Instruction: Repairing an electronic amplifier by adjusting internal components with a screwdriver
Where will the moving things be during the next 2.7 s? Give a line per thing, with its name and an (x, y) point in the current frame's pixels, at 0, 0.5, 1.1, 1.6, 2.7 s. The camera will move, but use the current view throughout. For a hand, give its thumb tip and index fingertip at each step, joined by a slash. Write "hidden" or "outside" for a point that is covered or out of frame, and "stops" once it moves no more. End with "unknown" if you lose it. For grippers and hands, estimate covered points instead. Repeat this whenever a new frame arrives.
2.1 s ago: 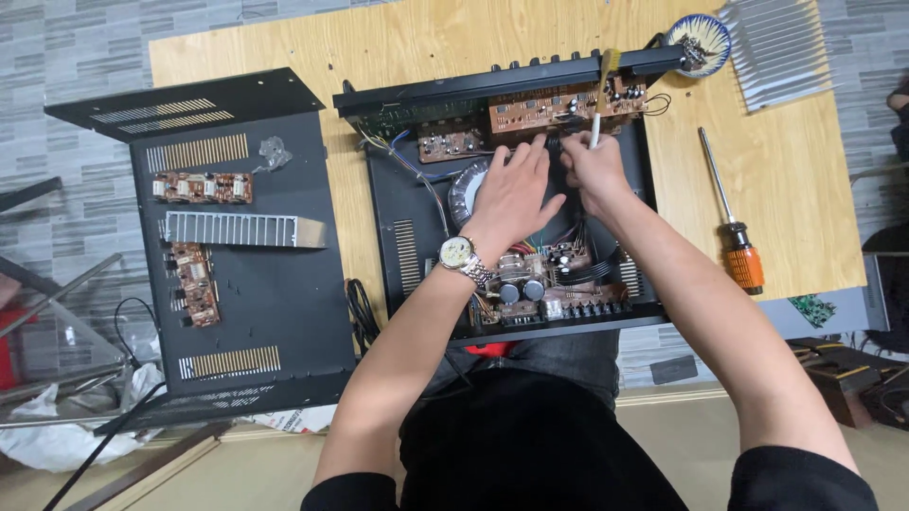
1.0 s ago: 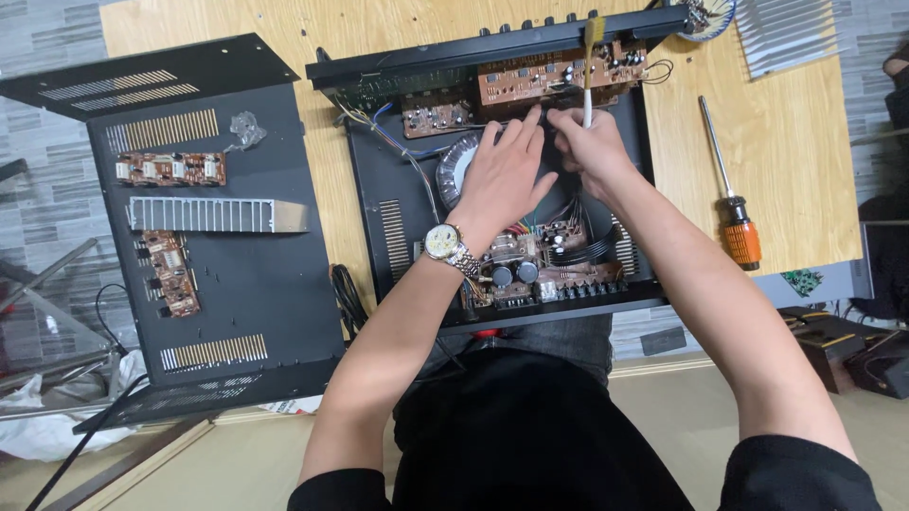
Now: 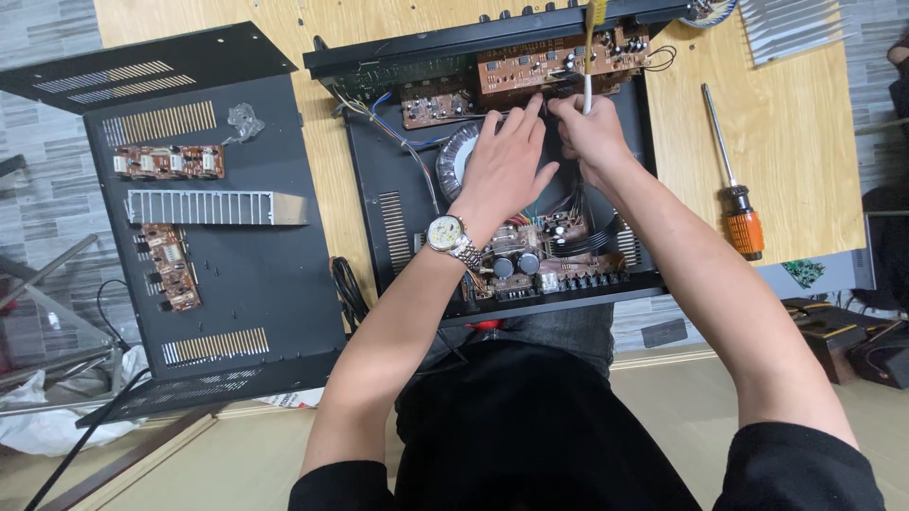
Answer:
right hand: (551, 99)/(553, 115) (557, 99)/(556, 109) (555, 97)/(556, 106) (556, 99)/(570, 108) (547, 99)/(548, 112)

